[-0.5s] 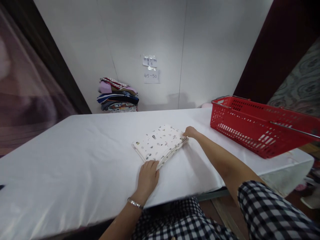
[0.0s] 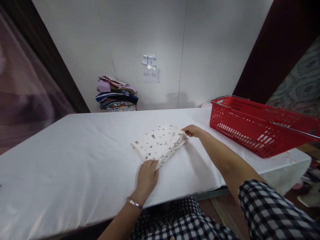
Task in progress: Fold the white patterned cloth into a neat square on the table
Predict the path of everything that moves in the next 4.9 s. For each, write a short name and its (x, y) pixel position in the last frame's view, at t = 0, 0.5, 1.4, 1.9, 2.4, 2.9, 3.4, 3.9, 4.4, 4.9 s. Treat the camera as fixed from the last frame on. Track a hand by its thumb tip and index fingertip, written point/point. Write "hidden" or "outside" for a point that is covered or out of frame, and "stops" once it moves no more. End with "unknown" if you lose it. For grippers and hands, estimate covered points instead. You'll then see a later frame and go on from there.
left hand: (155, 169)/(159, 162) (155, 169)/(158, 162) (156, 169)/(158, 162) (156, 169)/(158, 162) (155, 169)/(158, 162) (154, 170)/(159, 163) (155, 170)/(160, 164) (151, 149)/(150, 144) (143, 144)/(139, 141) (135, 133)/(132, 131)

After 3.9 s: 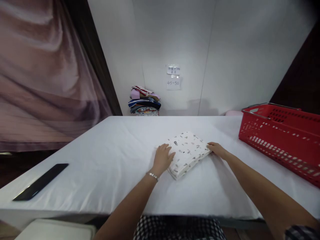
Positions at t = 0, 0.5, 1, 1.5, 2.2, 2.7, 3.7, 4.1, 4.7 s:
white patterned cloth: (185, 152) (184, 152) (178, 148) (173, 144) stops
left hand: (173, 154)/(172, 149) (165, 148)/(161, 144) (158, 136)/(156, 134) (165, 146)/(165, 144) (174, 155)/(175, 154) (172, 158)/(172, 155) (176, 157)/(176, 155) (175, 154)/(176, 156) (175, 153)/(175, 156)
right hand: (207, 146)/(205, 146) (206, 146)/(205, 144) (196, 145)/(196, 141) (190, 146)/(192, 140) (187, 152)/(184, 152) (190, 153)/(186, 153) stops

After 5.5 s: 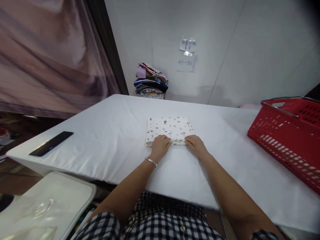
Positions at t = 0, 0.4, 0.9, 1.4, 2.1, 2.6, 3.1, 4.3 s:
left hand: (171, 142)/(171, 141) (171, 140)/(170, 142) (172, 139)/(170, 142) (171, 141)/(171, 142) (155, 143)/(158, 141) (153, 143)/(155, 141) (163, 145)/(163, 141) (168, 141)/(166, 142)

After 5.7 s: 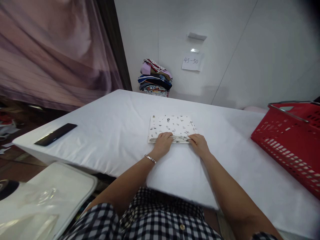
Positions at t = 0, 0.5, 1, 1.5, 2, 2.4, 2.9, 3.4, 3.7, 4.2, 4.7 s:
left hand: (172, 140)/(173, 142) (171, 138)/(172, 141) (171, 138)/(171, 140) (172, 141)/(173, 142) (171, 141)/(172, 142) (171, 140)/(171, 141) (170, 141)/(173, 136) (169, 141)/(172, 138) (162, 142)/(167, 137) (150, 142)/(155, 139) (152, 142)/(155, 139)

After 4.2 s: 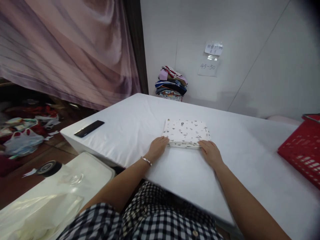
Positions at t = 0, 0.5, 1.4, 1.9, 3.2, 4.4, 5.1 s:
white patterned cloth: (186, 133) (186, 132) (184, 132) (185, 133) (186, 130) (184, 127) (185, 126)
left hand: (165, 142)/(170, 140) (167, 143)/(170, 140) (179, 145)/(179, 136) (168, 131)/(165, 128) (176, 112)/(175, 109) (178, 138)/(180, 138) (182, 138)/(183, 140)
right hand: (204, 147)/(197, 142) (204, 147)/(197, 142) (192, 138)/(193, 134) (204, 132)/(209, 129) (200, 132)/(200, 133) (194, 140)/(191, 140) (195, 141)/(191, 139)

